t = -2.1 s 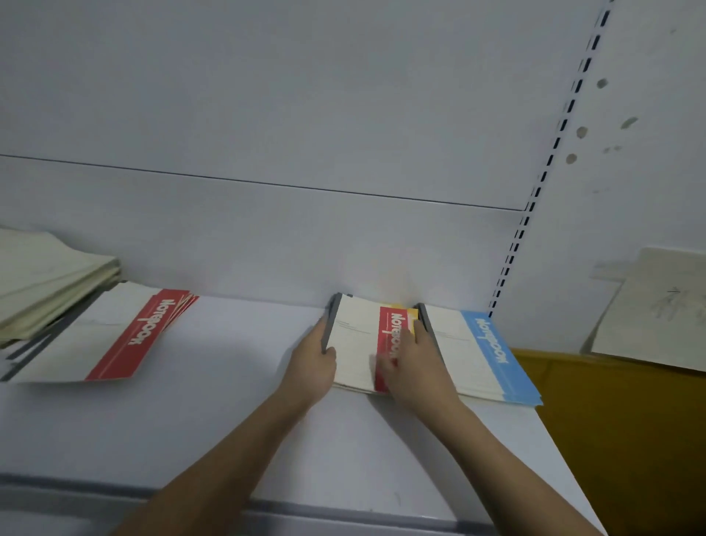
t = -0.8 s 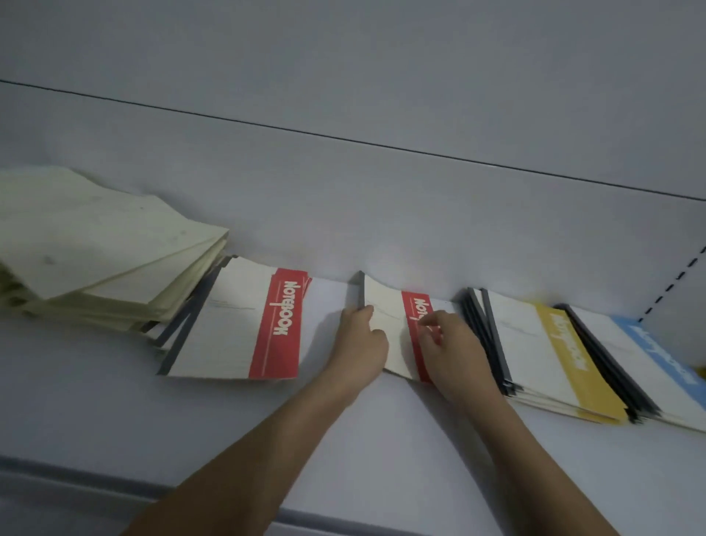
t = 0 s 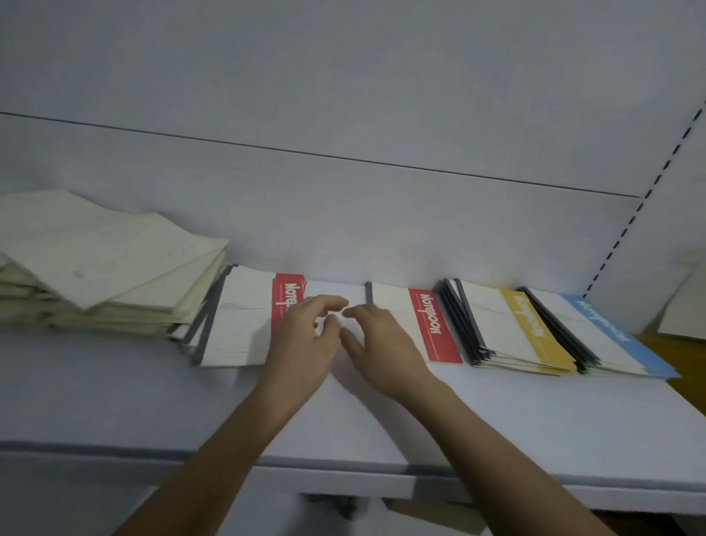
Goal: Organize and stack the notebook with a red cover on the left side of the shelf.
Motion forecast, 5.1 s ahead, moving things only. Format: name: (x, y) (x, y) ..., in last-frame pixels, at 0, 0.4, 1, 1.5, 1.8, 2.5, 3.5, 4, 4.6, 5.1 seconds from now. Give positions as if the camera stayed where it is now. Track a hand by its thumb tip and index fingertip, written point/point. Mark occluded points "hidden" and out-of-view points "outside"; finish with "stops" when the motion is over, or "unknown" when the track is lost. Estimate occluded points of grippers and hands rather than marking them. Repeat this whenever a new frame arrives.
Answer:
red and white notebook: (249, 317) (254, 323) (244, 348) (137, 262) (151, 281) hidden hidden hidden hidden hidden
red and white notebook: hidden hidden hidden (226, 307) (236, 316) (172, 271) (145, 267) (164, 272) hidden hidden
red and white notebook: hidden hidden hidden hidden hidden hidden (247, 328) (306, 273) (279, 298) (396, 313)
left hand: (334, 311)/(348, 295) (205, 389)/(218, 382) (204, 359)/(220, 335) (70, 260)/(90, 233) (86, 271)/(106, 246) (175, 278)/(182, 250) (103, 253)/(116, 233) (125, 254)/(141, 238) (258, 299)/(250, 268) (371, 323)/(359, 300)
right hand: (340, 325)/(343, 306) (271, 371)/(277, 341) (269, 420)/(272, 352) (170, 358)/(228, 301) (207, 361)/(225, 326) (136, 338)/(156, 288) (249, 350)/(249, 329) (320, 288)/(320, 287) (287, 318)/(301, 282) (425, 328)/(426, 320)

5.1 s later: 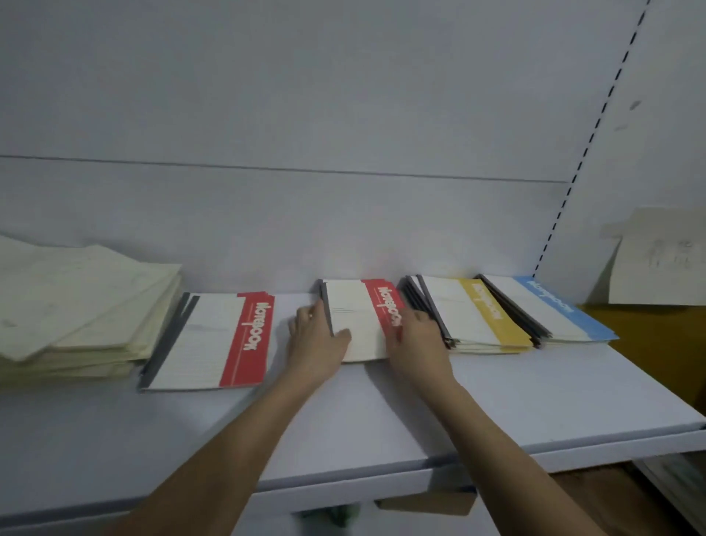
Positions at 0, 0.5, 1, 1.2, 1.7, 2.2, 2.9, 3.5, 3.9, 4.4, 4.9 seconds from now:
red and white notebook: (212, 341) (212, 341) (212, 341) (212, 341) (213, 358) (219, 350) (98, 343) (111, 352) hidden hidden hidden
red and white notebook: hidden hidden hidden hidden (141, 346) (141, 346) (141, 346) (100, 340) (61, 364) (22, 381) (65, 393)
red and white notebook: hidden hidden hidden hidden hidden hidden hidden hidden (158, 340) (204, 351) (64, 341)
left hand: (341, 331)/(327, 310) (377, 354)/(348, 310) (379, 354)/(353, 317) (347, 379)/(340, 341) (78, 406)/(84, 400) (76, 381)/(114, 400) outside/(19, 324) (13, 351)/(46, 329) (3, 373)/(23, 337) outside (21, 377)/(45, 350)
right hand: (393, 329)/(394, 321) (391, 332)/(400, 327) (397, 331)/(384, 314) (391, 326)/(381, 314) (109, 431)/(170, 377) (227, 419)/(185, 367) (138, 413)/(169, 353) (123, 358)/(123, 337) (141, 364)/(150, 340) (162, 402)/(183, 398) (45, 387)/(100, 365)

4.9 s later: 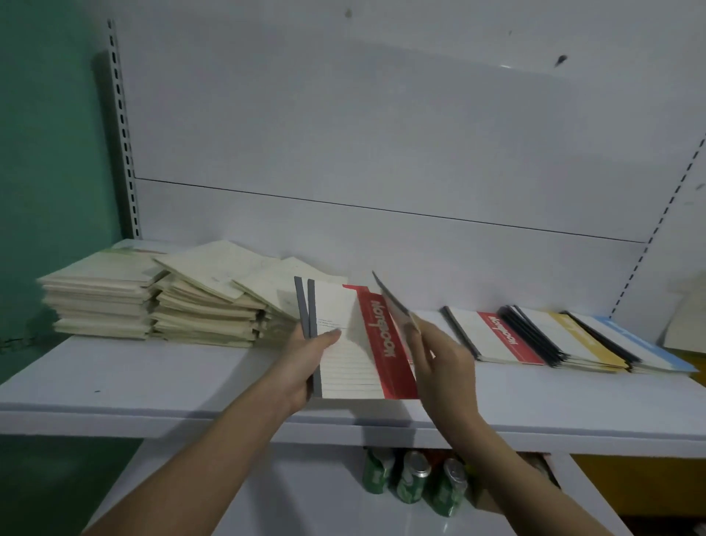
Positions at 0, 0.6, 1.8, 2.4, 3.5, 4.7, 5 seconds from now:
red and white notebook: (396, 306) (426, 358) (495, 334) stops
red and white notebook: hidden hidden (394, 333) (394, 333) (399, 331) (339, 296) (344, 312)
red and white notebook: hidden hidden hidden hidden (376, 337) (399, 325) (420, 304)
left hand: (342, 329)/(339, 317) (412, 354)/(400, 334) (478, 339)/(476, 328) (485, 335)/(482, 324) (358, 341)/(364, 352) (330, 294)/(329, 273) (329, 308)/(328, 285)
right hand: (412, 325)/(398, 325) (464, 369)/(468, 353) (515, 346)/(515, 344) (521, 337)/(516, 328) (412, 336)/(400, 327) (375, 357)/(376, 347) (442, 296)/(425, 314)

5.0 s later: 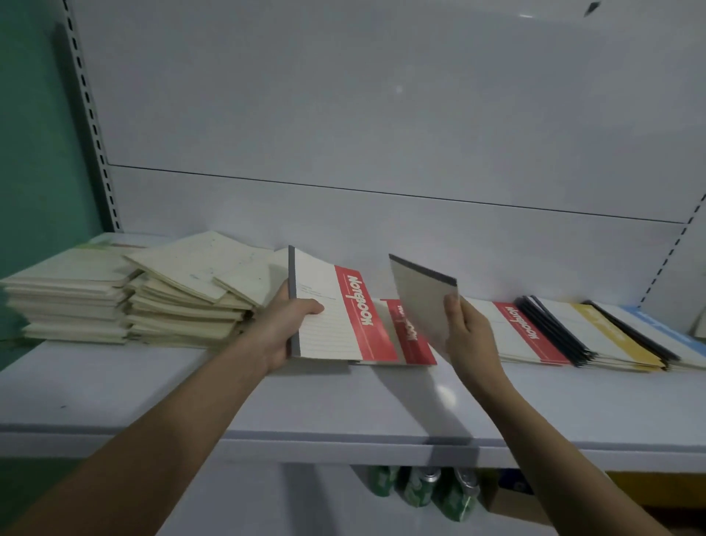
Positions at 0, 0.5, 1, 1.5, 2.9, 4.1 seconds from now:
red and white notebook: (425, 303) (348, 305) (345, 299) (351, 305) hidden hidden
red and white notebook: (403, 334) (403, 334) (403, 328) (433, 302) (517, 330) (527, 325)
left hand: (320, 307)/(319, 280) (343, 311)/(333, 282) (326, 299)/(319, 273) (337, 304)/(327, 274) (482, 334)/(470, 317) (521, 355)/(502, 316)
right hand: (450, 292)/(431, 313) (368, 330)/(344, 317) (363, 365)/(365, 326) (458, 282)/(434, 310) (545, 341)/(544, 327) (532, 329)/(524, 331)

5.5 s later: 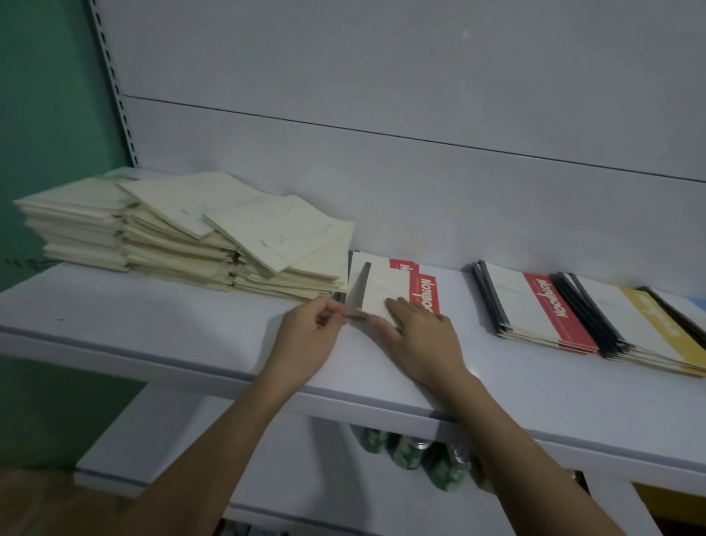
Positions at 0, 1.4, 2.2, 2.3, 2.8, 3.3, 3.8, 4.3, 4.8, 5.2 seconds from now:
red and white notebook: (395, 295) (317, 230) hidden hidden hidden hidden hidden hidden hidden hidden
red and white notebook: hidden (388, 293) (361, 215) (350, 203) (356, 201) (383, 232) hidden hidden hidden hidden
red and white notebook: hidden hidden (378, 287) (378, 287) (384, 278) (431, 201) (384, 235) (400, 236) (510, 289) (528, 299)
left hand: (339, 316)/(350, 318) (286, 231)/(290, 206) (330, 215)/(324, 189) (322, 207)/(313, 181) (327, 203)/(323, 178) (355, 226)/(354, 201) (342, 226)/(344, 215) (367, 246)/(356, 215) (478, 296)/(472, 273) (500, 307)/(502, 289)
right hand: (372, 313)/(385, 316) (390, 293)/(380, 292) (432, 252)/(422, 250) (396, 275)/(402, 270) (377, 291)/(387, 303) (453, 218)/(450, 223) (387, 272)/(381, 272) (426, 252)/(437, 242) (550, 318)/(544, 295) (576, 313)/(570, 305)

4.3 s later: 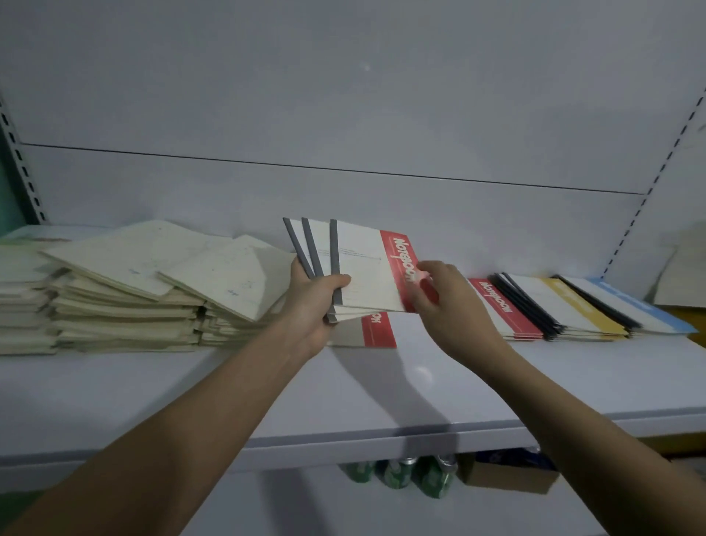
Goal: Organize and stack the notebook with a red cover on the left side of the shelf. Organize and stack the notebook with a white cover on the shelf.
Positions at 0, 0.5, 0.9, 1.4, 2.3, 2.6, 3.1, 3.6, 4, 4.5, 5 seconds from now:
red and white notebook: (376, 266) (472, 298) (482, 302) (489, 301) (489, 301) (489, 301) (489, 301) hidden hidden hidden hidden
red and white notebook: (362, 332) (362, 332) (362, 332) (362, 332) (376, 309) (376, 325) (433, 287) (488, 298) stops
left hand: (348, 280)/(330, 251) (450, 309)/(439, 289) (463, 314)/(461, 297) (463, 313)/(456, 298) (330, 334)/(341, 339) (368, 337)/(371, 328) (400, 305)/(410, 306) (405, 346)/(399, 330) (426, 344)/(390, 326) (359, 352)/(382, 348) (156, 274)/(170, 262)
right hand: (407, 279)/(411, 267) (510, 318)/(499, 299) (522, 308)/(515, 302) (491, 303)/(478, 287) (411, 322)/(408, 331) (414, 346)/(403, 348) (494, 306)/(485, 293) (546, 300)/(539, 297) (504, 327)/(494, 321) (419, 343)/(402, 341) (198, 315)/(219, 273)

